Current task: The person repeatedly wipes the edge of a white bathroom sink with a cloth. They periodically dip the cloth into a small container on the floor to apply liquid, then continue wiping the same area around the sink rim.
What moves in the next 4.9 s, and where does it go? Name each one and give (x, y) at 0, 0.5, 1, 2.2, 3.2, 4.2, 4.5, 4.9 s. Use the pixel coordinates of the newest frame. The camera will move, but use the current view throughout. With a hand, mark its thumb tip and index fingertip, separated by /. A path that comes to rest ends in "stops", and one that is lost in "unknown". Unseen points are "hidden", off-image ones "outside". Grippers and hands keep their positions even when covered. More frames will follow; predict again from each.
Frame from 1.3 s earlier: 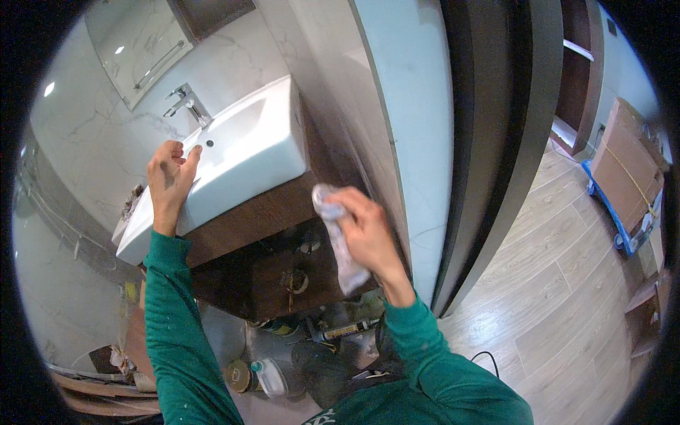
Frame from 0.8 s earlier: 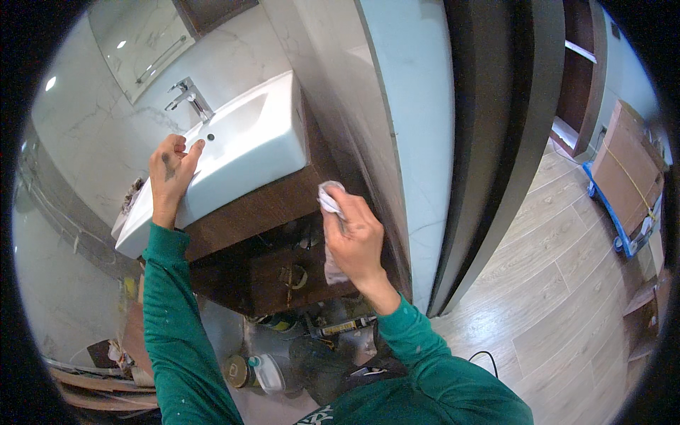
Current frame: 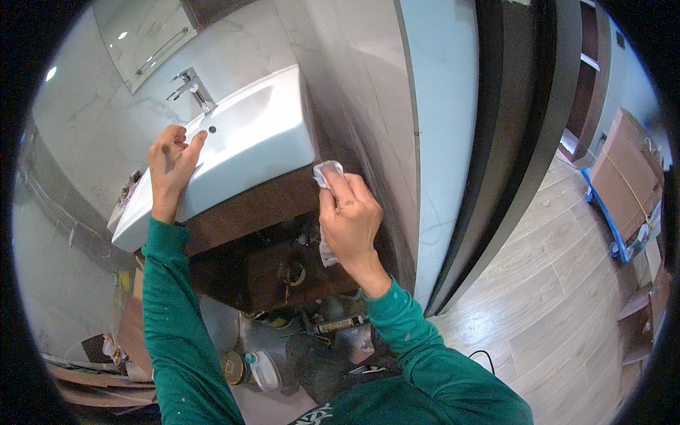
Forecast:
stained white cloth: (325, 207) (326, 210) (360, 306) (362, 307) (365, 312) (268, 337) (268, 340) (277, 348)
white plastic jug: (263, 371) (263, 371) (263, 371) (263, 371) (263, 371) (268, 381) (265, 386) (243, 380)
left hand: (201, 132)/(184, 132) (200, 132)/(183, 134) (190, 165)/(179, 154) (259, 377)/(254, 376) (270, 358)/(259, 361) (257, 372)/(245, 362) (258, 372)/(247, 361) (263, 369)/(250, 353)
right hand: (330, 196)/(329, 177) (330, 181)/(331, 166) (347, 272)/(343, 259) (341, 269)/(335, 274) (350, 274)/(345, 276) (270, 344)/(260, 334) (274, 357)/(268, 347) (276, 362)/(278, 354)

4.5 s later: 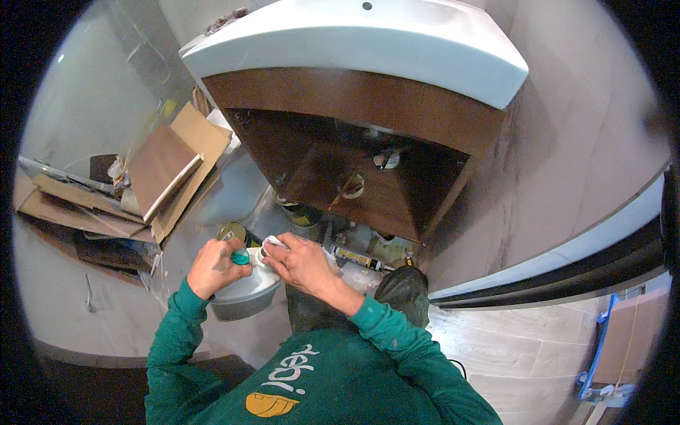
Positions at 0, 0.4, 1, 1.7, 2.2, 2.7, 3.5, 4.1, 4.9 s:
stained white cloth: (273, 244) (276, 254) (255, 250) (391, 267) (410, 273) (418, 278) (412, 268) (416, 250) (462, 225)
white plastic jug: (245, 287) (230, 275) (234, 287) (270, 275) stops
green jug cap: (240, 257) (254, 254) (225, 261) (258, 271) (265, 255) hidden hidden hidden (298, 288)
left hand: (246, 270)/(242, 252) (253, 270)/(249, 248) (235, 273)/(229, 258) (267, 268)/(262, 270) (273, 255)/(261, 249) (267, 259)/(262, 253) (259, 249)/(253, 241) (411, 260)/(420, 235) (372, 155)/(372, 128)
right hand: (269, 262)/(269, 250) (267, 267)/(273, 260) (250, 266)/(255, 259) (398, 228)/(398, 210) (432, 238)/(431, 225) (444, 248)/(441, 224) (440, 236)/(448, 218) (446, 231)/(456, 208) (463, 221)/(472, 211)

